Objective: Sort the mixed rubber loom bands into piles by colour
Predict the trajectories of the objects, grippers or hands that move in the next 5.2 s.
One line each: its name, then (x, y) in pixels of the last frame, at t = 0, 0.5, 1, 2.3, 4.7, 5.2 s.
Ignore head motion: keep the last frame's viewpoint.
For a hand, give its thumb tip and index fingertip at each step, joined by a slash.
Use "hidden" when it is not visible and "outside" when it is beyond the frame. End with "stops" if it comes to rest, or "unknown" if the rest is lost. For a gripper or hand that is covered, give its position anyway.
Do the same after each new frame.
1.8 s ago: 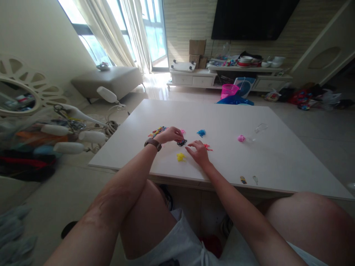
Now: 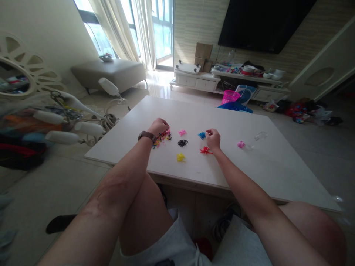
left hand: (170, 130)/(169, 129) (165, 139)/(166, 137) stops
right hand: (207, 132)/(205, 133) (194, 147)/(191, 145) (194, 149)/(191, 148) stops

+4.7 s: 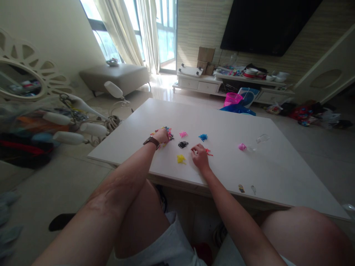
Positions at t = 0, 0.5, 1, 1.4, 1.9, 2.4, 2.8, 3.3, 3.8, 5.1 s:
black loom band: hidden hidden hidden (175, 142) (181, 141) (186, 143) hidden hidden hidden hidden
yellow loom band: hidden hidden hidden hidden hidden hidden (187, 146) (183, 157) hidden hidden
right hand: (194, 152)/(191, 152) (194, 152)/(191, 152) (193, 152)/(191, 152) (193, 152)/(190, 152) (193, 152)/(190, 152) (191, 153)/(187, 149) (190, 153)/(186, 149) (184, 160)/(183, 161) (187, 159)/(186, 161) (187, 156)/(188, 160)

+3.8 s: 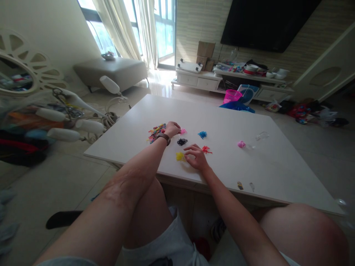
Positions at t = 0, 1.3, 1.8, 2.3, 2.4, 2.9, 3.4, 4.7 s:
left hand: (181, 132)/(181, 130) (166, 129)/(163, 129) unknown

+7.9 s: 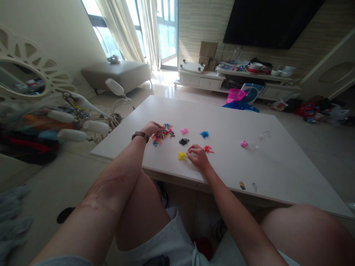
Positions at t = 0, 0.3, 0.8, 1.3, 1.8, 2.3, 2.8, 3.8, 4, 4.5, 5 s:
black loom band: hidden hidden (177, 139) (186, 140) (184, 141) hidden hidden hidden hidden hidden hidden
blue loom band: hidden hidden hidden hidden hidden hidden (185, 140) (205, 135) (206, 135) hidden hidden
left hand: (167, 132)/(163, 130) (166, 133)/(163, 131) (176, 141)/(177, 138) (183, 145)/(185, 143) (183, 142)/(184, 140) (179, 136)/(178, 136) (185, 141)/(184, 139) (185, 137)/(186, 135) (186, 139)/(186, 135) stops
right hand: (187, 153)/(188, 157) (187, 153)/(188, 157) (188, 152)/(186, 149) (186, 154)/(184, 144) (189, 151)/(186, 143) (187, 151)/(185, 142) (187, 151)/(185, 141) (205, 140)/(204, 133) (206, 140)/(205, 133) (194, 141)/(191, 137) (184, 139)/(183, 140)

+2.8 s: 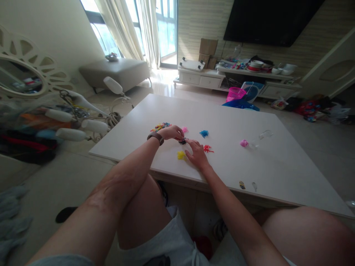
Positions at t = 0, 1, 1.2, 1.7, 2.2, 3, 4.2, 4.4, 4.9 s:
blue loom band: (185, 139) (205, 134) (206, 134) hidden hidden hidden hidden hidden hidden
red loom band: hidden hidden hidden hidden hidden hidden (205, 136) (211, 149) (210, 148)
left hand: (185, 140)/(184, 138) (185, 136)/(186, 134) (185, 138)/(186, 134) (185, 139)/(187, 133) (184, 139)/(187, 134) (182, 133)/(181, 129) (185, 130)/(183, 127) (177, 128)/(176, 126) (168, 136)/(171, 135)
right hand: (187, 151)/(185, 140) (205, 140)/(204, 132) (206, 139)/(205, 132) (194, 140)/(191, 136) (184, 138)/(182, 139) (186, 129)/(186, 129) (204, 135)/(204, 136) (212, 143)/(212, 144) (211, 148)/(210, 148)

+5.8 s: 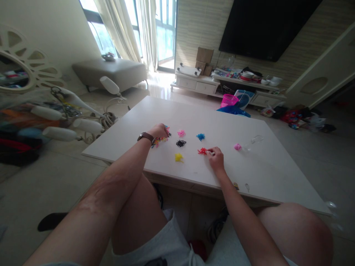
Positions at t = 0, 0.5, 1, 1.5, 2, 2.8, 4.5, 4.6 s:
black loom band: hidden hidden hidden hidden (169, 142) (179, 140) hidden hidden
left hand: (166, 139)/(167, 137) (166, 138)/(167, 135) (165, 138)/(167, 136) (164, 137)/(165, 135) (165, 143)/(169, 142) (178, 140)/(178, 138) (165, 142)/(163, 138) (165, 142)/(163, 137)

